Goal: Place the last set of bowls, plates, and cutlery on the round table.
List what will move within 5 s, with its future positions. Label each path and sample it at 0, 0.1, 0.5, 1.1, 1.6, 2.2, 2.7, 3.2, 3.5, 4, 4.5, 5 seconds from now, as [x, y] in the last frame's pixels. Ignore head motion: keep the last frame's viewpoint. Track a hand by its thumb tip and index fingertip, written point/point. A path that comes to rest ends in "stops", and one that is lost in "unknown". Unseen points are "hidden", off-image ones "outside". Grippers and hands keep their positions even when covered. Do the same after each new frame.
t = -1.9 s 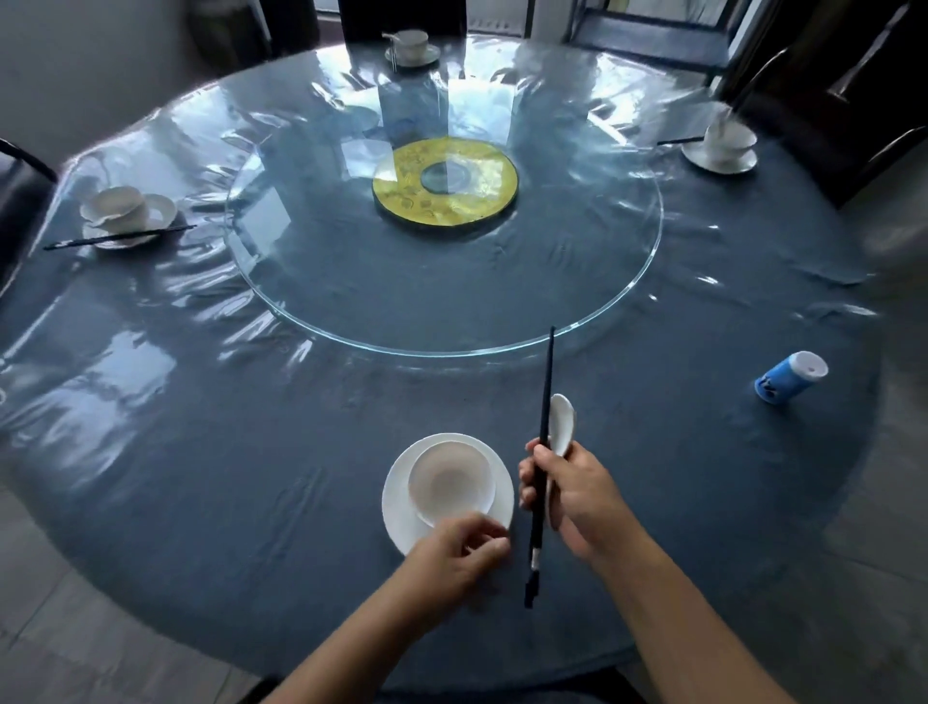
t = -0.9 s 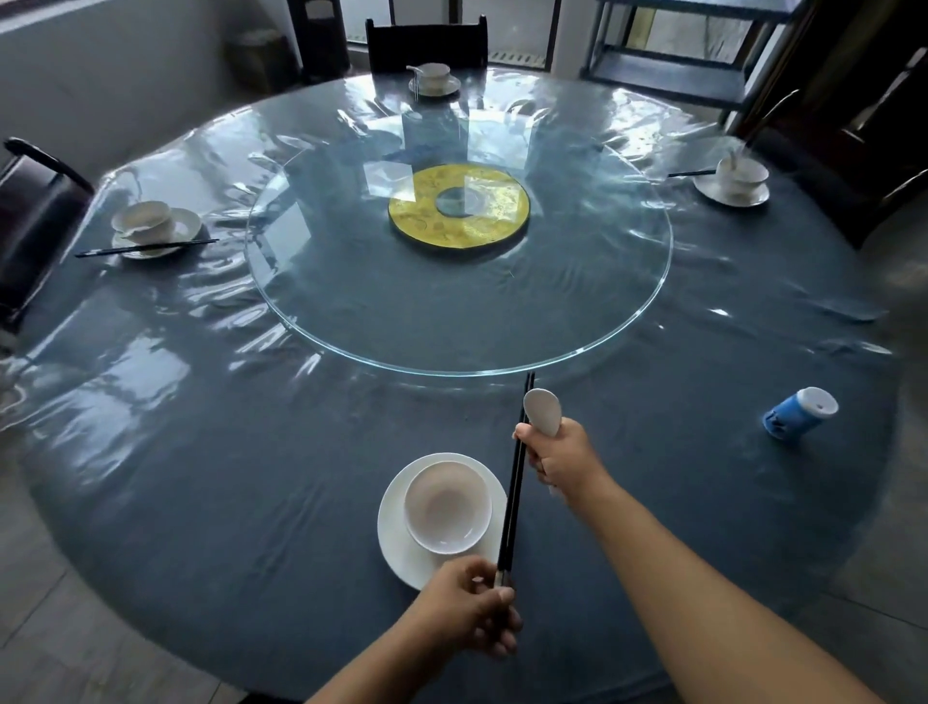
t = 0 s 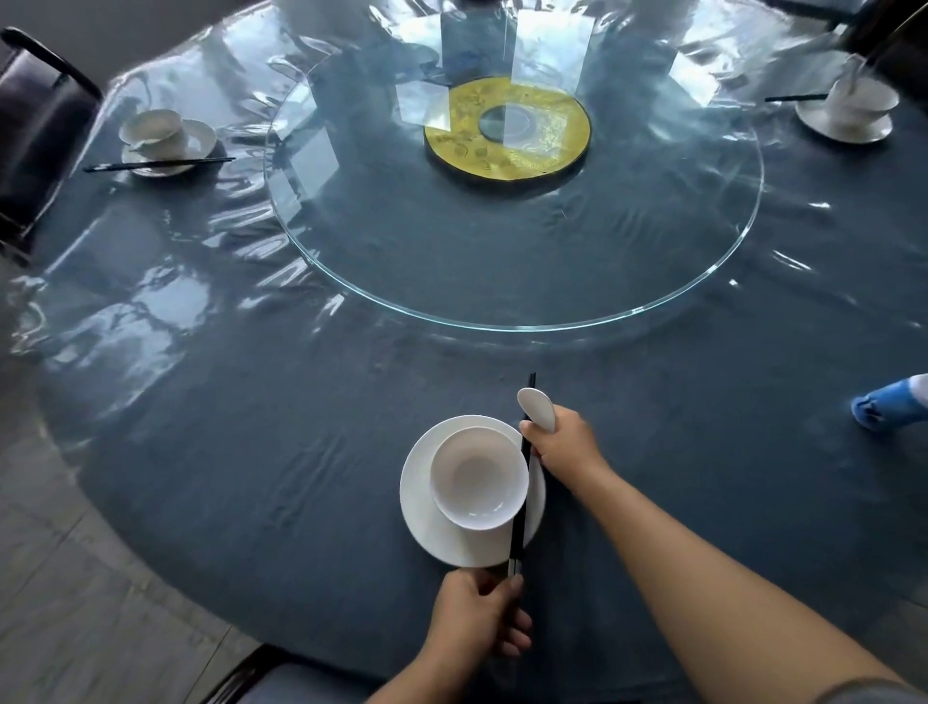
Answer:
black chopsticks: [522, 491] [521, 490] [523, 485] [522, 486] [522, 486] [522, 486] [522, 486] [527, 480] [528, 480] [516, 472] [515, 476] [516, 485]
white ceramic spoon: [541, 415] [540, 415] [556, 424] [515, 479] [486, 474] [497, 474] stops
left hand: [518, 579]/[517, 601] [521, 578]/[518, 602] [501, 587]/[492, 613] [443, 477]/[447, 443] [443, 466]/[455, 451] [399, 521]/[400, 540] [472, 563]/[497, 578] [479, 556]/[509, 572] [479, 560]/[506, 564] [486, 562]/[513, 557] [486, 569]/[515, 563] [484, 571]/[517, 573]
right hand: [527, 426]/[540, 440] [525, 424]/[539, 440] [539, 433]/[555, 437] [533, 489]/[530, 451] [494, 477]/[511, 459] [569, 416]/[565, 441] [564, 400]/[566, 405] [533, 391]/[539, 402] [531, 395]/[533, 401] [527, 388]/[529, 399] [519, 397]/[522, 403] [520, 406]/[522, 411]

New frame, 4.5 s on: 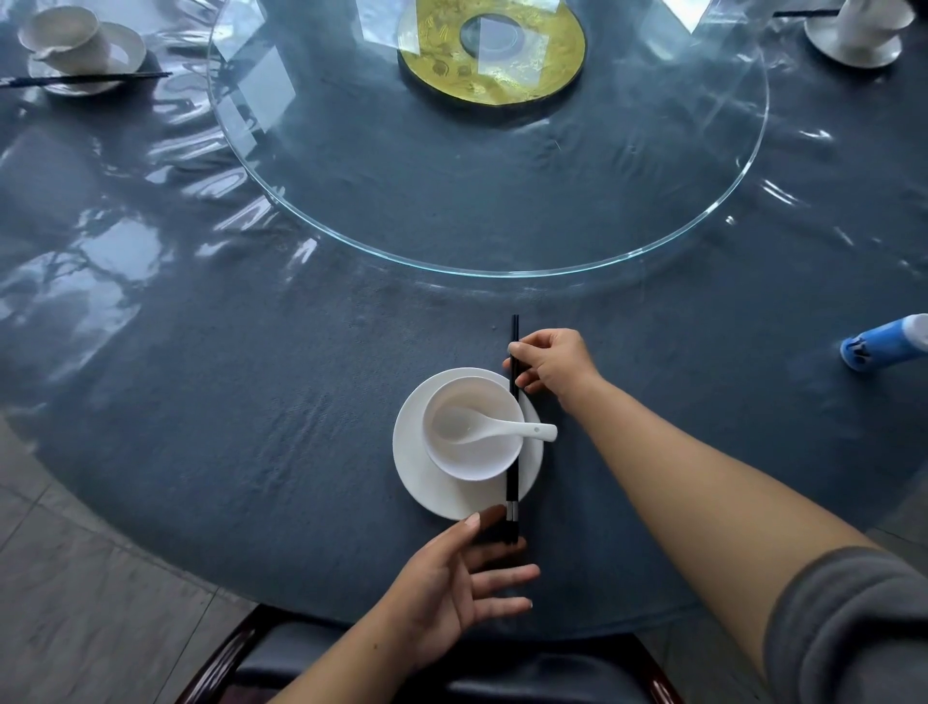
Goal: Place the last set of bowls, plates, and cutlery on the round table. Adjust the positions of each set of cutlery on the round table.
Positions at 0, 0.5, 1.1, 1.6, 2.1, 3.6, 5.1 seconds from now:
left hand: [487, 523]/[514, 514] [485, 525]/[516, 524] [449, 537]/[470, 549] [439, 432]/[439, 394] [434, 435]/[440, 389] outside outside
right hand: [513, 347]/[516, 353] [514, 356]/[516, 362] [535, 357]/[537, 373] [523, 428]/[525, 431] [519, 425]/[525, 429] outside outside

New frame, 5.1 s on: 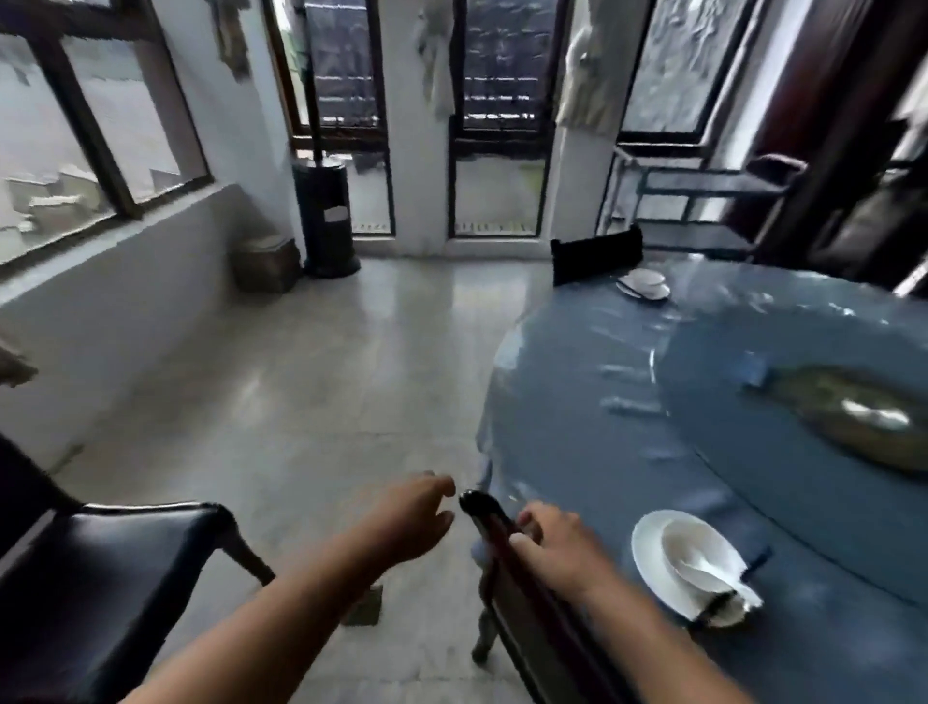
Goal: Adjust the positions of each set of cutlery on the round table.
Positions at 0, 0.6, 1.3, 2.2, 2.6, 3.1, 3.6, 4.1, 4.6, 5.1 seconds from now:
black chopsticks: [729, 589] [729, 589] [729, 589] [729, 589] [729, 589] [725, 606] [726, 597] [726, 603] [725, 606] [724, 611]
left hand: [450, 509]/[450, 490] [641, 503]/[647, 496] [678, 531]/[686, 523] [643, 562]/[645, 566] [661, 592]/[663, 611] [679, 610]/[683, 634] [673, 611]/[693, 633] [675, 609]/[695, 634] [674, 601]/[689, 628] [647, 584]/[654, 603]
right hand: [513, 537]/[516, 529] [710, 551]/[719, 552] [734, 583]/[739, 589] [800, 605]/[780, 609] [772, 574]/[769, 593] [764, 559]/[754, 575] [765, 557]/[754, 570] [764, 562]/[754, 573] [769, 565]/[757, 576] [788, 578]/[770, 590]

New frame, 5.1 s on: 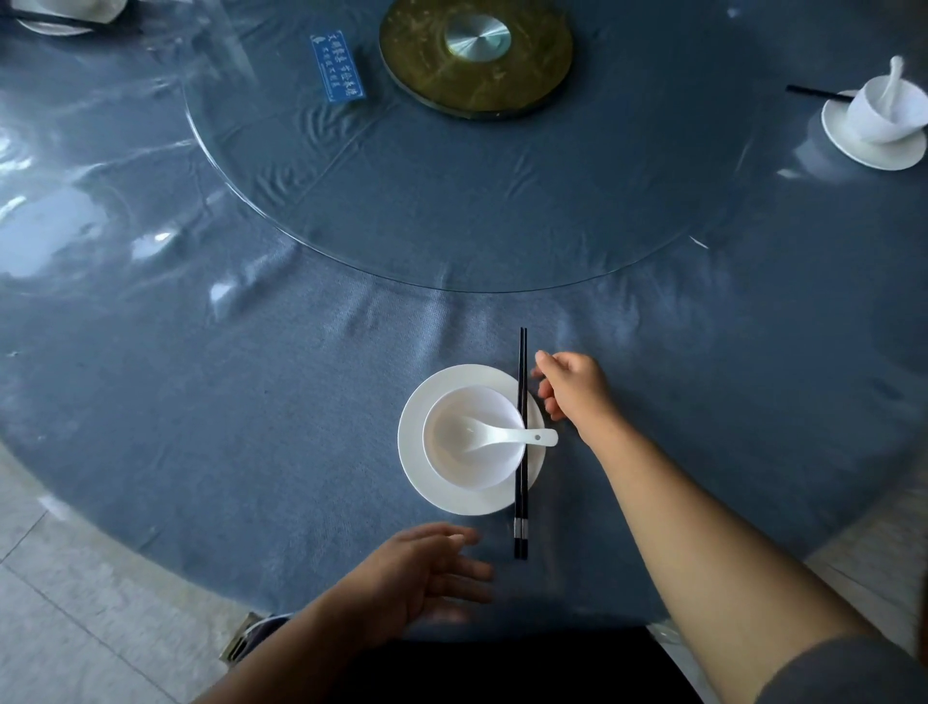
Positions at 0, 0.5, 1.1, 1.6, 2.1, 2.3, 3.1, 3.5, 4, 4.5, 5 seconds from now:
black chopsticks: [522, 443] [522, 443] [523, 449] [533, 415] stops
left hand: [462, 541]/[480, 542] [396, 447]/[404, 432] [398, 443]/[403, 433] [292, 491]/[301, 471] outside outside outside outside outside outside outside
right hand: [541, 353]/[536, 379] [544, 443]/[548, 461] [545, 450]/[547, 468] [550, 428]/[547, 443] outside outside outside outside outside outside outside/[60, 21]

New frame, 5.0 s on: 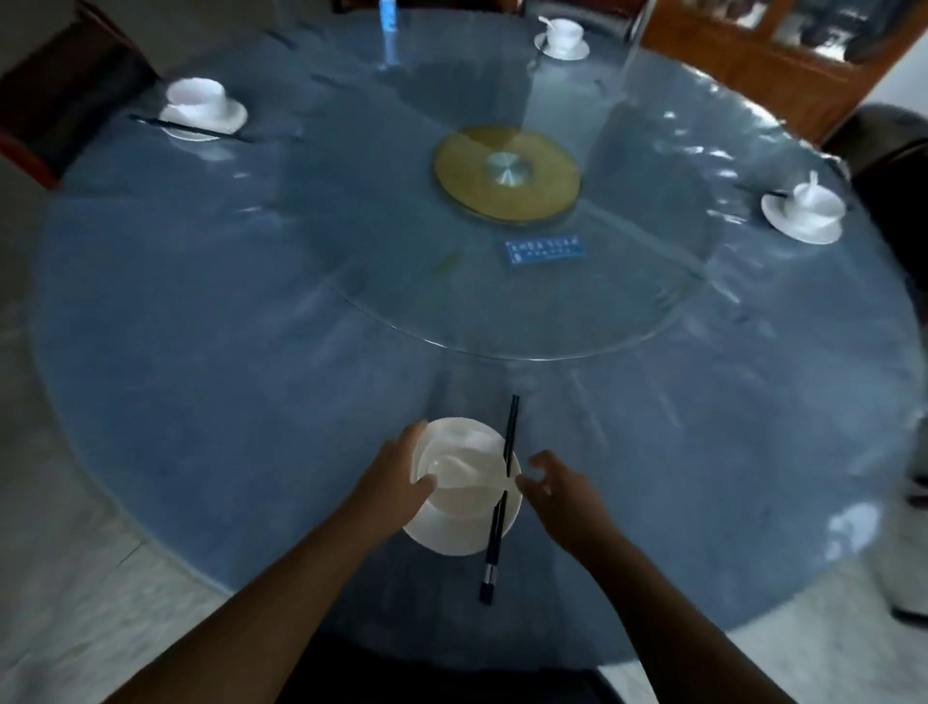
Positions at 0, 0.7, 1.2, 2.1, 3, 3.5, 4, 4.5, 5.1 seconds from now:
left hand: [431, 477]/[421, 421] [430, 476]/[429, 438] [455, 578]/[459, 582] [470, 585]/[486, 574] [464, 589]/[476, 585] [380, 517]/[378, 507] [264, 576]/[248, 541] outside outside
right hand: [516, 478]/[528, 467] [508, 475]/[502, 466] [539, 440]/[536, 450] [504, 416]/[504, 434] [512, 420]/[514, 439] [546, 433]/[545, 444] [360, 518]/[369, 489] outside outside

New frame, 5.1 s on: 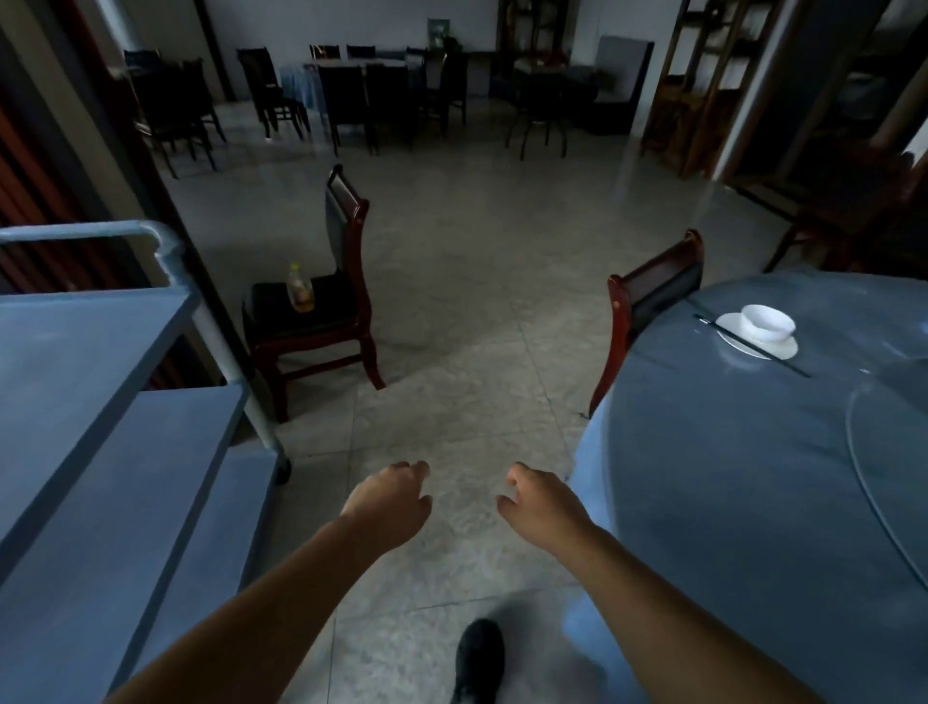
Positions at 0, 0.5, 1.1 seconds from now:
left hand: [430, 494]/[424, 472] [460, 313]/[456, 307] [538, 239]/[541, 239]
right hand: [497, 495]/[510, 485] [495, 315]/[507, 316] [561, 248]/[571, 252]

